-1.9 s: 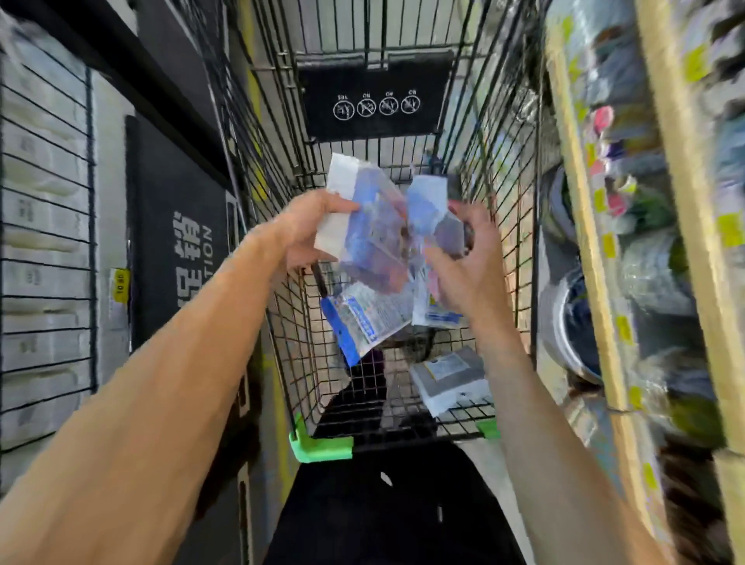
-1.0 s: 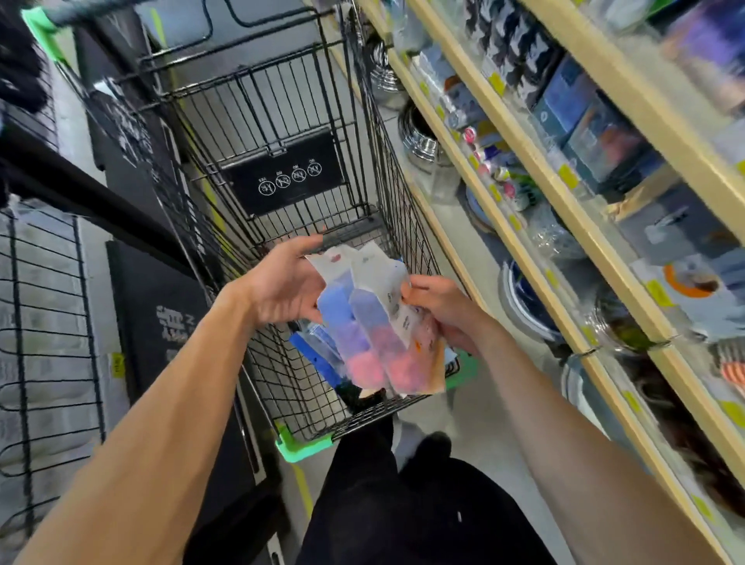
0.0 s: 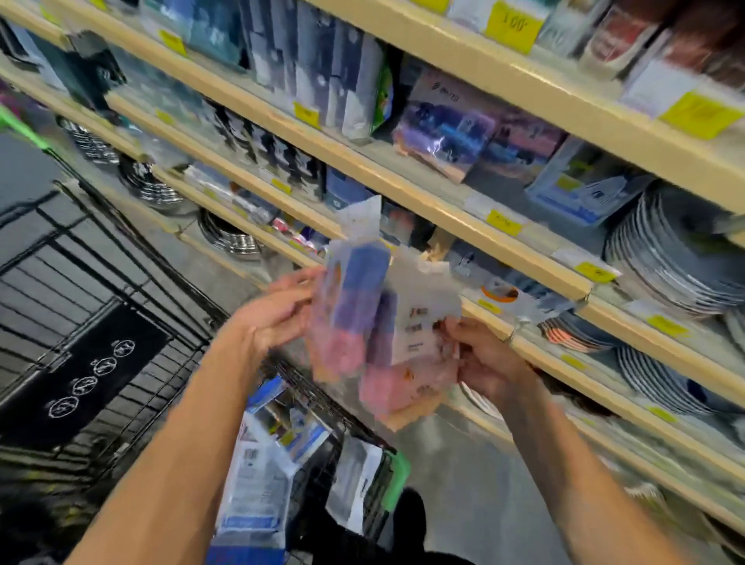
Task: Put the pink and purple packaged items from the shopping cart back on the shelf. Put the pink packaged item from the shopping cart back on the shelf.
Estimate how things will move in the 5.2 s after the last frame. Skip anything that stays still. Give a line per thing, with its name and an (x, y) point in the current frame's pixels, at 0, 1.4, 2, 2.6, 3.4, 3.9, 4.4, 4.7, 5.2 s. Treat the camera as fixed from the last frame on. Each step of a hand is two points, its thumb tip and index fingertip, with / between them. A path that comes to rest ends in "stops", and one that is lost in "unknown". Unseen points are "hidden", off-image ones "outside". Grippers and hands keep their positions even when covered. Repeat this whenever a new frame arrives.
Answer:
white pack of pink and purple rolls: (410, 344) (468, 143) (460, 130) (436, 124) hidden hidden hidden hidden hidden
peach pack with pink and purple front: (214, 419) (214, 419) (214, 419) (214, 419) (214, 419) (214, 419) (220, 395) (208, 399) (196, 374)
blue-edged pack of grey rolls: (286, 422) (286, 422) (286, 422) (286, 422) (286, 422) (246, 415) (251, 409) (252, 412) (229, 419)
left hand: (355, 291)/(349, 289) (417, 108)/(409, 125) (426, 142)/(410, 125) (404, 110)/(385, 113) (105, 374)/(113, 388) (207, 438)/(203, 446) (221, 425)/(207, 427) (194, 422)/(184, 420) (163, 432)/(154, 419)
right hand: (433, 320)/(420, 324) (498, 154)/(521, 144) (466, 166)/(485, 187) (465, 145)/(491, 162) (184, 368)/(189, 369) (245, 396)/(237, 399) (242, 426)/(265, 389) (258, 419)/(276, 402) (245, 378)/(234, 401)

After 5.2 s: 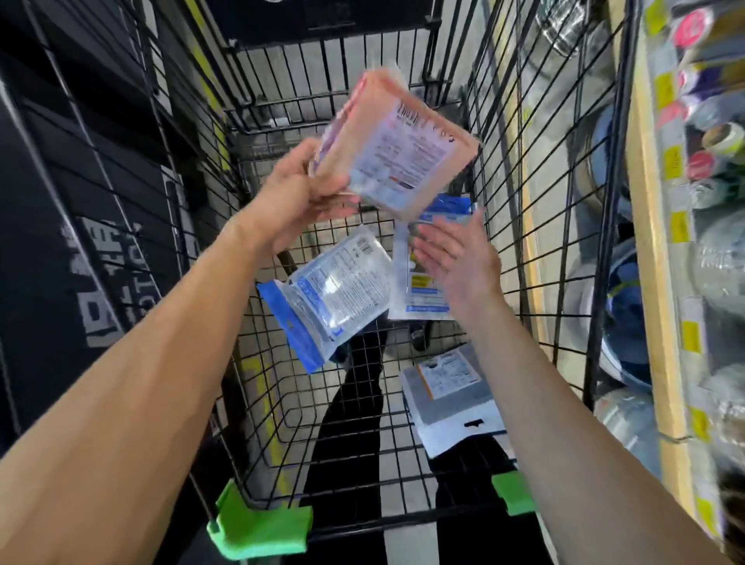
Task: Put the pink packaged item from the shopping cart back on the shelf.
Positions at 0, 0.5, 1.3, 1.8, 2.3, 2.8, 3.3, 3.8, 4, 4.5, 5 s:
peach pack with pink and purple front: (393, 146) (447, 206) (464, 207) (460, 175) (388, 268) (373, 194) (359, 185) (348, 178) (378, 175) (593, 113) outside
grey and white pack: (454, 396) (454, 396) (484, 394) (445, 339) (360, 196) (310, 193) (315, 211) (296, 194) (296, 161) outside hidden
left hand: (348, 186)/(349, 158) (416, 330)/(413, 308) (444, 449)/(475, 374) (412, 318)/(413, 302) (316, 214)/(316, 218) (339, 213)/(335, 238) (355, 222)/(352, 231) (346, 212)/(310, 201) (350, 186)/(312, 176) outside/(702, 24) unknown
right hand: (477, 212)/(433, 225) (465, 229)/(495, 195) (489, 230)/(509, 200) (494, 225)/(495, 195) (433, 273)/(422, 259) (390, 245)/(403, 254) (384, 150)/(402, 151) (366, 185)/(384, 159) (400, 199)/(423, 174) outside unknown

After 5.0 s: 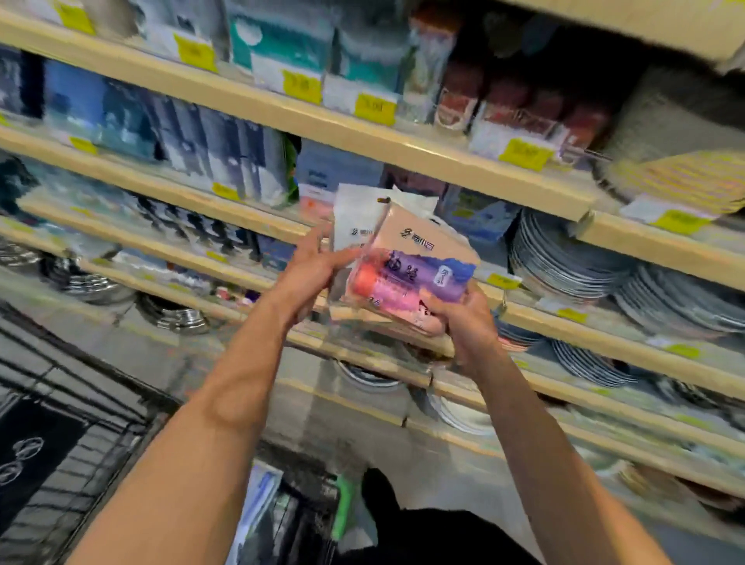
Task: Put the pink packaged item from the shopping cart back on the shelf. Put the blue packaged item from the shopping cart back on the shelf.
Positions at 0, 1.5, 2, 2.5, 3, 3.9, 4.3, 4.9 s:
peach pack with pink and purple front: (410, 270) (404, 203) (391, 204) stops
blue-edged pack of grey rolls: outside outside outside outside outside outside outside (133, 513)
blue-edged pack of grey rolls: (258, 495) (258, 495) (258, 495) (258, 495) (220, 480) (222, 488) (222, 481) (219, 483)
left hand: (366, 257)/(354, 246) (370, 223)/(361, 191) (349, 226)/(354, 215) (160, 450)/(164, 447) outside outside outside (143, 535)/(154, 536)
right hand: (417, 300)/(433, 277) (423, 220)/(429, 238) (380, 233)/(393, 233) (207, 394)/(218, 397) (212, 505)/(220, 495) (223, 522)/(240, 479) (222, 508)/(226, 486) (203, 520)/(211, 497)

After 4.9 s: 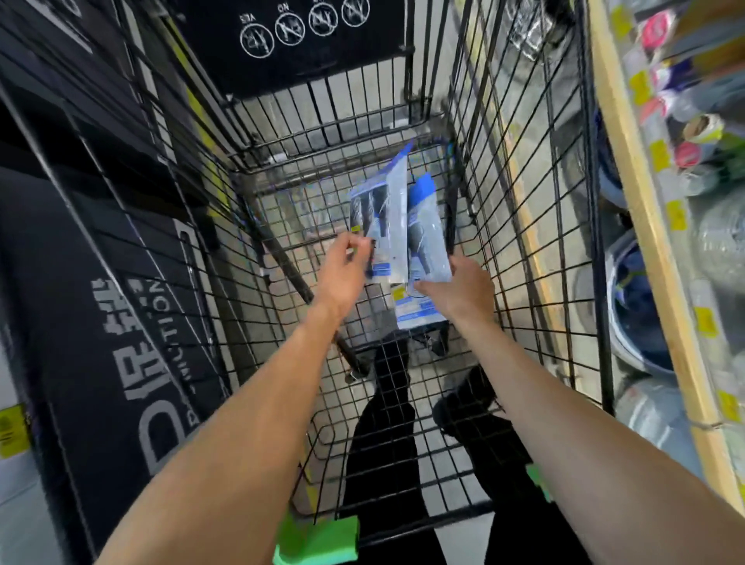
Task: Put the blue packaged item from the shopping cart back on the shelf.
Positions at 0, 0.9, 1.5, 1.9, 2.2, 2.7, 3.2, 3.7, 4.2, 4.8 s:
blue-edged pack of grey rolls: (382, 215) (402, 193) hidden hidden hidden hidden hidden hidden hidden hidden
blue-edged pack of grey rolls: (424, 254) (452, 267) outside outside outside outside hidden hidden hidden hidden
left hand: (365, 240)/(370, 251) (368, 222)/(401, 227) unknown
right hand: (411, 285)/(430, 272) (439, 292)/(452, 292) outside outside outside outside unknown

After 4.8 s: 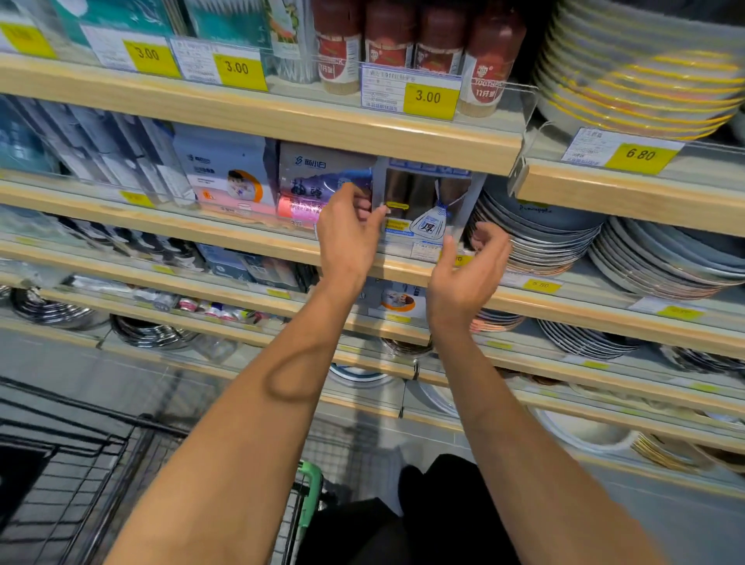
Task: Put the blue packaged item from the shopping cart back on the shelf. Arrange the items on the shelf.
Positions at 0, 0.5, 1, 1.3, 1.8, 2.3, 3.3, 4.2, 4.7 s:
white pack of pink and purple rolls: (229, 172) (229, 172) (229, 172) (229, 172) (229, 172) (229, 172) (231, 170) (248, 181) (248, 181)
peach pack with pink and purple front: (317, 184) (317, 184) (317, 184) (317, 184) (317, 184) (318, 190) (331, 189) stops
black wire shopping cart with green corners: (111, 489) (111, 489) (111, 489) (111, 489) (111, 489) (111, 489) (111, 489) (111, 489) outside
left hand: (384, 206)/(370, 201) (323, 260)/(320, 264) (386, 184)/(367, 202) (383, 181)/(374, 203) (385, 189)/(375, 202) (282, 207)/(266, 194) (211, 197)/(215, 183) outside outside
right hand: (450, 235)/(474, 226) (361, 281)/(366, 280) (467, 209)/(476, 219) (470, 189)/(469, 217) (459, 199)/(480, 212) (349, 207)/(354, 203) (250, 218)/(244, 190) (4, 319)/(34, 322) (107, 332)/(123, 333)

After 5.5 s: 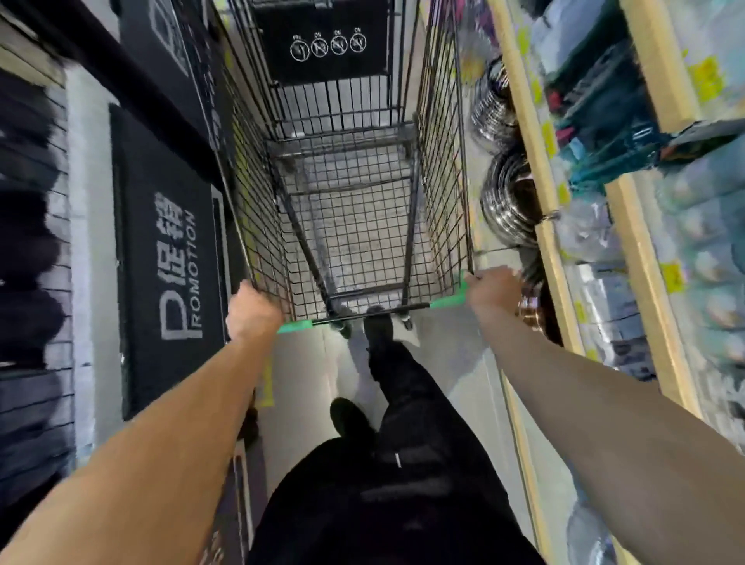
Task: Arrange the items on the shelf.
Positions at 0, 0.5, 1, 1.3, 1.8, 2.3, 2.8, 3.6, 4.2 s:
black wire shopping cart with green corners: (347, 186) (304, 30) outside outside outside outside hidden hidden hidden
left hand: (267, 305)/(251, 292) (225, 143)/(213, 126) outside outside outside outside outside outside outside
right hand: (470, 273)/(474, 281) (419, 100)/(424, 100) outside outside outside outside outside outside outside

